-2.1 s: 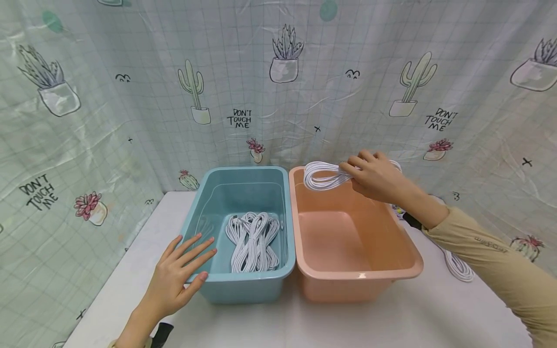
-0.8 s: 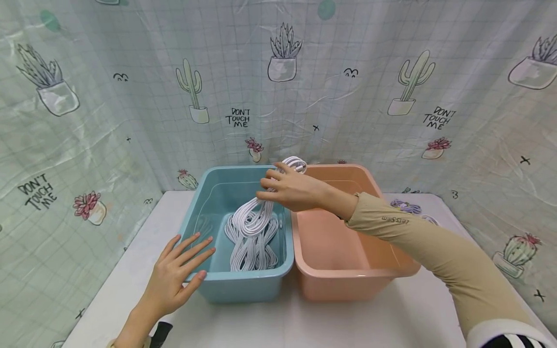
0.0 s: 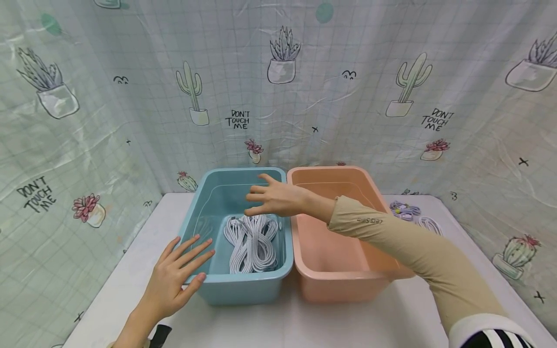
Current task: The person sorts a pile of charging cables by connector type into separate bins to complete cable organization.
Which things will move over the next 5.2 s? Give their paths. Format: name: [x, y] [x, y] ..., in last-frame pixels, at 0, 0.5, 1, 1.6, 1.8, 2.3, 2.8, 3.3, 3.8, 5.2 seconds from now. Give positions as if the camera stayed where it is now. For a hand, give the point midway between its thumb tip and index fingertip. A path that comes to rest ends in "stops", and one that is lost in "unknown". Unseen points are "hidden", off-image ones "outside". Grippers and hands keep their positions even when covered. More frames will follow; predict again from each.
coiled white cable: [430, 226] [430, 226] [430, 226] [430, 226] [430, 226] [430, 226] [430, 226] [430, 226] [430, 226] [437, 239]
right hand: [254, 210] [271, 199] [298, 189] [346, 184] [359, 183] [407, 187] [430, 195] [438, 208] [438, 221] [431, 235]

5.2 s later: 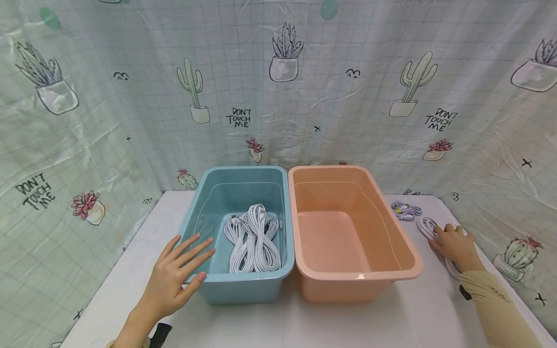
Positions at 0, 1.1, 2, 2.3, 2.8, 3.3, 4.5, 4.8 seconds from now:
coiled white cable: [442, 246] [443, 237] [451, 217] [448, 204] [441, 188] [417, 176] [333, 167] [310, 173]
right hand: [434, 238] [438, 235] [439, 211] [436, 200] [424, 181] [405, 171] [322, 166] [300, 169]

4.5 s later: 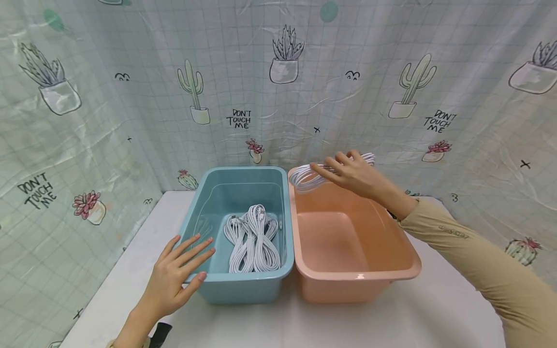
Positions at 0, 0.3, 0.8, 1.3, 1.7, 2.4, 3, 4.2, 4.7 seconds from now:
coiled white cable: [332, 169] [309, 175] [273, 190] [244, 235] stops
right hand: [321, 167] [300, 170] [262, 191] [249, 205] [257, 202] [282, 188] [325, 167] [404, 168] [420, 185]

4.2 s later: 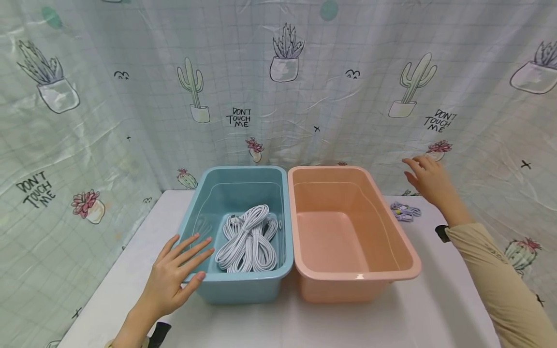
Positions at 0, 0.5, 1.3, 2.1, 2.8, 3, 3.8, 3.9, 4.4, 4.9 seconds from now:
small purple cable bundle: [405, 217] [405, 217] [405, 217] [406, 217] [407, 217] [408, 217] [413, 213] [415, 209] [414, 196] [413, 187]
right hand: [404, 167] [420, 184] [405, 213] [396, 219] [399, 221] [399, 222] [411, 215] [412, 213] [416, 199] [414, 189]

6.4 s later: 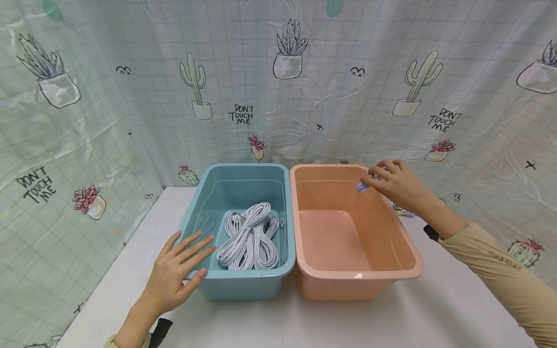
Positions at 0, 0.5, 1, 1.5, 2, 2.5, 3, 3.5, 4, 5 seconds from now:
small purple cable bundle: [368, 183] [352, 197] [349, 205] [351, 264] stops
right hand: [370, 184] [356, 194] [352, 202] [349, 202] [359, 199] [368, 194] [385, 190] [395, 187] [408, 190] [406, 216]

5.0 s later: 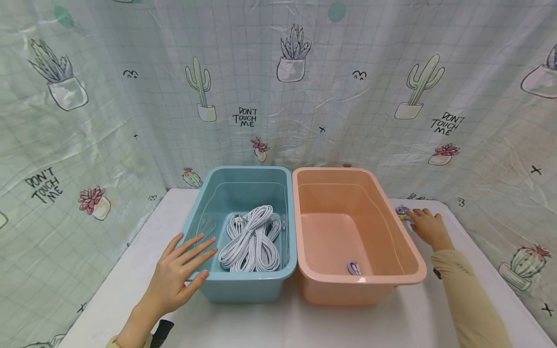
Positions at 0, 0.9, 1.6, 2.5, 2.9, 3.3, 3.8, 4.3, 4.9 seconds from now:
small purple cable bundle: [413, 214] [413, 213] [411, 220] [415, 220] [416, 210] [422, 200] [421, 191] [409, 184] [386, 184]
purple cable bundle with yellow tie: [403, 213] [403, 210] hidden hidden [413, 225] stops
right hand: [409, 219] [400, 221] [404, 229] [416, 221] [417, 213] [421, 204] [422, 193] [406, 185] [385, 186]

